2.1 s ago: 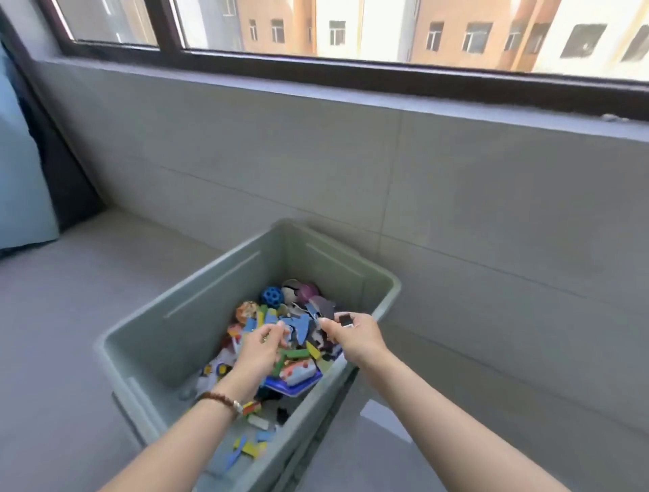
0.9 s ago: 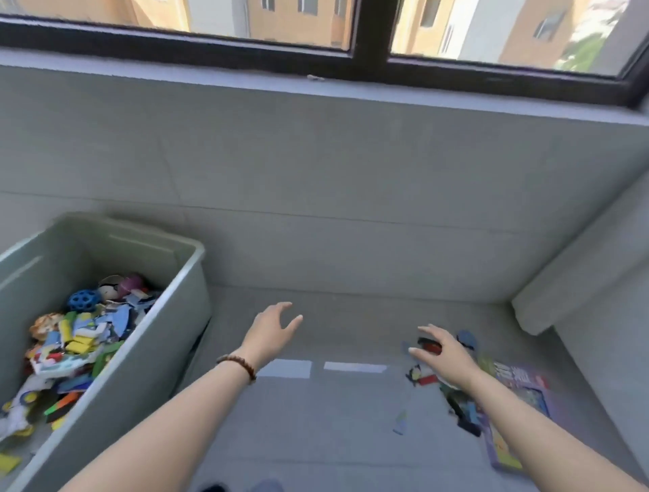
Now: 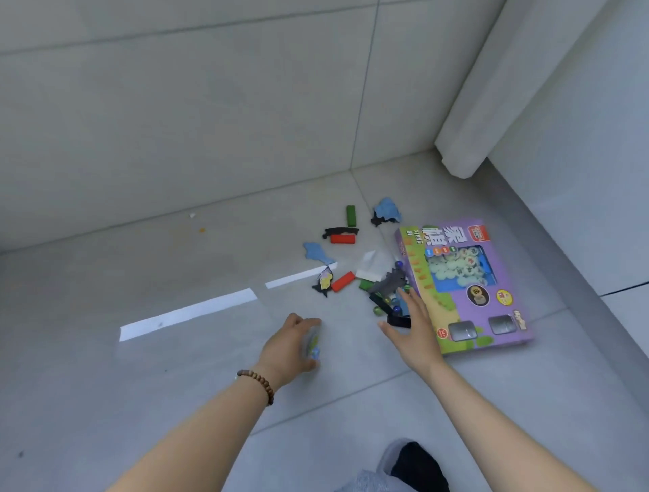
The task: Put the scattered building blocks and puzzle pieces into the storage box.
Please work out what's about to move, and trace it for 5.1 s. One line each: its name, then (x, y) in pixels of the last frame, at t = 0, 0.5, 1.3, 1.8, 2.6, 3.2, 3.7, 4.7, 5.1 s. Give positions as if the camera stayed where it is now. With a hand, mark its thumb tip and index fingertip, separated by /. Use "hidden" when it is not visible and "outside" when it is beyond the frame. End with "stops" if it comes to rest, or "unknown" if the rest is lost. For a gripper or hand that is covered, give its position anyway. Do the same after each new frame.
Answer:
purple toy packaging box: (463, 284) (463, 284) (463, 284) (463, 284) (463, 284) (463, 284) (463, 284) (463, 284) (482, 276)
small blue and green puzzle piece: (313, 347) (320, 335) (288, 325) (288, 331) (296, 337) (306, 336) (304, 339) (308, 332) (324, 337)
long black toy piece: (380, 302) (383, 307) (272, 316) (273, 320) (283, 322) (293, 323) (292, 325) (297, 317) (314, 321)
handful of glass marbles: hidden hidden (384, 310) (386, 321) (405, 322) (390, 316) (390, 331) (407, 318) hidden
left hand: (319, 360)/(320, 321) (321, 345)/(322, 324) (282, 298)/(295, 308) (283, 303)/(296, 314) (295, 305)/(305, 318) (307, 307)/(315, 320) (306, 308)/(314, 321) (311, 301)/(319, 314) (328, 306)/(335, 319)
right hand: (379, 321)/(395, 289) (382, 313)/(387, 308) (326, 307)/(327, 294) (382, 302)/(381, 302) (379, 310)/(382, 306) (372, 306)/(372, 312) (393, 289)/(392, 322) (407, 294)/(411, 305) (445, 291)/(451, 320)

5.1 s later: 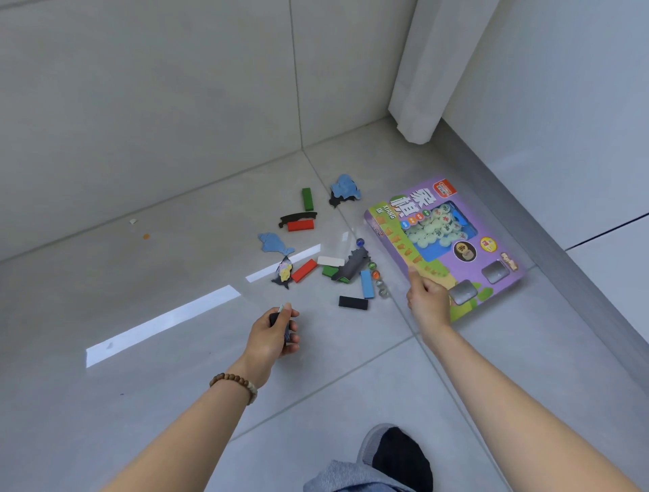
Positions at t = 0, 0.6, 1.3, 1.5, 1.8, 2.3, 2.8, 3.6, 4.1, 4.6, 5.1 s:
purple toy packaging box: (444, 246) (448, 218) stops
small blue and green puzzle piece: (288, 333) (298, 318) hidden hidden hidden hidden hidden hidden hidden hidden hidden
long black toy piece: (275, 319) (286, 302) (317, 252) (331, 235) (346, 234) (339, 238) (339, 240) (357, 252) (287, 185) hidden hidden
handful of glass marbles: hidden hidden (415, 287) (412, 286) hidden hidden hidden (420, 294) (392, 247) hidden outside
left hand: (288, 300)/(298, 313) (301, 286)/(310, 298) (344, 247)/(340, 252) (358, 236)/(352, 235) (368, 237)/(359, 236) (353, 231)/(356, 230) (367, 233)/(355, 250) (377, 265)/(374, 258) (315, 176)/(316, 195) unknown
right hand: (410, 267)/(418, 297) (407, 273)/(393, 278) (413, 258)/(413, 274) (406, 250)/(405, 270) (393, 265)/(397, 271) (380, 283)/(386, 285) (392, 264)/(392, 270) (402, 277)/(405, 282) (385, 223)/(383, 227) unknown

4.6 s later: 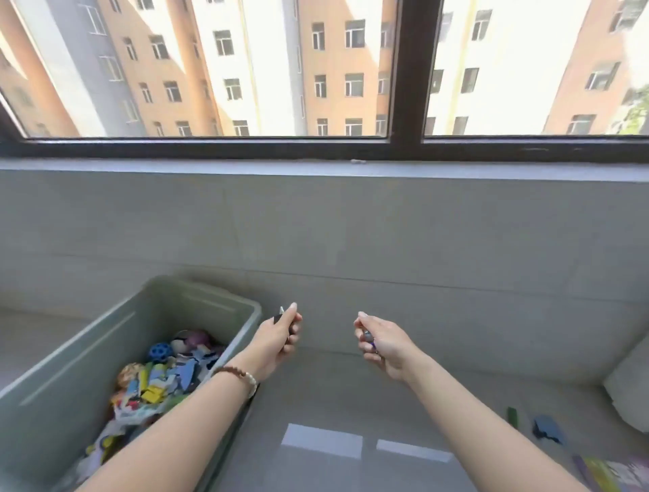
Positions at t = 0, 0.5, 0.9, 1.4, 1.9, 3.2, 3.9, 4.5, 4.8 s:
red rectangular block: (500, 475) (500, 475) (500, 475) (500, 475) (500, 475) (514, 471) (519, 475) (510, 460) (495, 453)
green rectangular block: outside outside outside outside outside (524, 477) (529, 488) (512, 470) (491, 471)
black and yellow puzzle piece: (482, 464) (482, 464) (482, 464) (482, 464) (482, 464) (504, 478) (507, 481) (496, 470) hidden
dark gray puzzle piece: outside outside outside outside outside outside outside (500, 486) hidden
small dark puzzle piece: hidden hidden hidden hidden hidden (562, 466) (551, 452) stops
handful of glass marbles: (369, 339) (158, 402) hidden hidden hidden hidden hidden hidden hidden
left hand: (298, 305)/(300, 319) (96, 425)/(107, 425) (90, 421)/(86, 417) (261, 351)/(253, 332) (451, 431)/(433, 403) (497, 466)/(497, 464) (504, 469)/(517, 476) (498, 448)/(517, 466) (506, 452)/(505, 458)
right hand: (359, 315)/(358, 327) (151, 395)/(148, 393) (149, 384)/(166, 366) (346, 355)/(360, 318) outside/(588, 475) (526, 489)/(550, 491) (514, 484)/(526, 474) (506, 467)/(511, 461) (532, 484)/(532, 476)

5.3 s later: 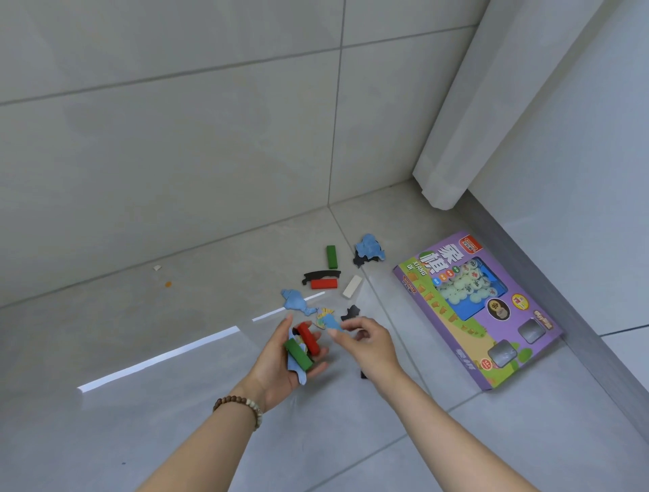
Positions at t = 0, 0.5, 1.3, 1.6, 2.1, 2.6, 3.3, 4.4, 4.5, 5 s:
green rectangular block: (332, 257) (332, 257) (332, 257) (332, 257) (332, 257) (300, 245) (227, 218) hidden hidden hidden
red rectangular block: (323, 284) (323, 284) (323, 284) (325, 285) (327, 285) (333, 248) (242, 205) hidden hidden hidden
red rectangular block: (308, 339) (285, 319) (281, 281) (273, 280) (270, 283) (264, 271) (154, 248) hidden hidden hidden
white rectangular block: (352, 286) (352, 286) (340, 285) (335, 300) (332, 299) (333, 261) (258, 229) hidden hidden hidden
green rectangular block: (298, 354) (280, 338) (279, 311) (272, 309) (270, 312) (263, 300) (148, 288) hidden hidden hidden
light blue rectangular block: (332, 323) (272, 346) (270, 305) (261, 302) (259, 307) (252, 292) (100, 286) hidden hidden hidden
small dark puzzle piece: (351, 312) (345, 318) (281, 285) (272, 283) (270, 286) (263, 272) (122, 248) hidden hidden hidden
left hand: (297, 315)/(319, 323) (284, 305)/(293, 309) (285, 276)/(293, 280) (277, 274)/(284, 278) (276, 277)/(283, 282) (271, 265)/(276, 271) (165, 246)/(171, 250) unknown
right hand: (329, 334)/(338, 328) (338, 328)/(348, 312) (324, 285)/(331, 266) (319, 284)/(329, 277) (322, 294)/(325, 275) (325, 255)/(337, 250) (228, 223)/(228, 215) outside outside (328, 292)/(345, 248)

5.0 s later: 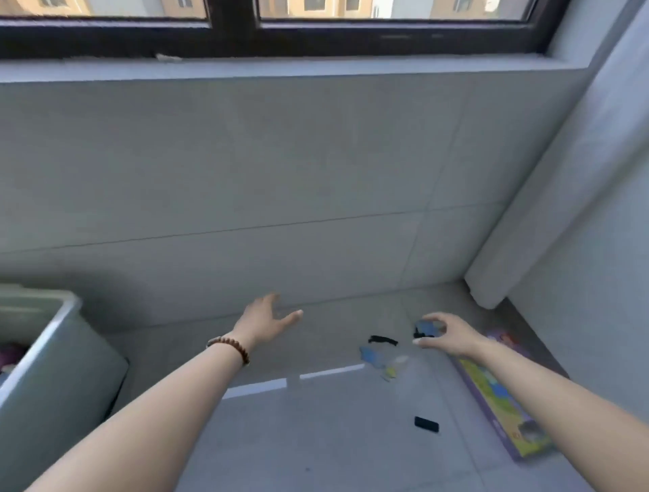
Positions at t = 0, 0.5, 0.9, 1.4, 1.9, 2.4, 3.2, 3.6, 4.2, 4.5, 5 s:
black rectangular block: (426, 424) (426, 424) (380, 360) (339, 364) (341, 353) (334, 361) hidden hidden hidden hidden hidden
curved black puzzle piece: (383, 340) (383, 340) (383, 340) (383, 340) (383, 340) (383, 340) (382, 337) (374, 355) (360, 361) (283, 316) hidden
blue whale-shaped puzzle piece: (369, 355) (369, 355) (369, 355) (369, 355) (369, 355) (365, 352) (359, 358) (371, 357) (355, 363) (274, 315) outside
blue and black puzzle pieces: (427, 329) (427, 329) (427, 329) (427, 329) (427, 329) (427, 329) (427, 329) (423, 327) (397, 362) (336, 301) outside
small yellow and teal puzzle piece: (390, 372) (390, 372) (390, 374) (390, 375) (346, 360) (340, 367) (355, 368) hidden hidden hidden hidden
left hand: (301, 311)/(277, 293) (373, 370)/(356, 351) (372, 341)/(384, 360) (344, 346)/(351, 355) (343, 335)/(354, 343) (336, 336)/(350, 349) (355, 337)/(364, 347) (368, 340)/(374, 339) (356, 349)/(358, 348) (288, 300)/(288, 308) outside
right hand: (413, 343)/(421, 322) (427, 436)/(431, 417) (378, 365)/(385, 364) (382, 380)/(389, 368) (372, 343)/(376, 337) (362, 353)/(369, 346) (386, 350)/(392, 347) (419, 327)/(428, 319) (395, 361)/(402, 345) (333, 300)/(333, 288) outside

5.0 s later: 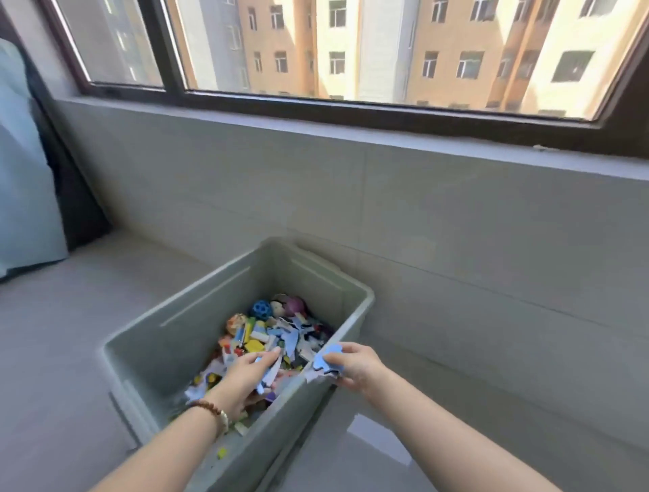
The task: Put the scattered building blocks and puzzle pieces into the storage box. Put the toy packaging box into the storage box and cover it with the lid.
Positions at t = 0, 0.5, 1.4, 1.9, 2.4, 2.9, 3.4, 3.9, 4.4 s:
purple toy packaging box: outside outside outside outside outside outside (630, 365) (289, 302) (247, 337)
blue and black puzzle pieces: (326, 361) (284, 365) hidden hidden hidden hidden hidden hidden hidden
left hand: (279, 348)/(280, 362) (225, 344)/(232, 368) outside outside outside outside (524, 323)/(504, 354) (225, 307)/(233, 329) (200, 361)/(201, 373)
right hand: (323, 362)/(326, 354) (353, 331)/(361, 328) outside outside outside outside outside (356, 298)/(353, 301) (312, 328)/(321, 348)

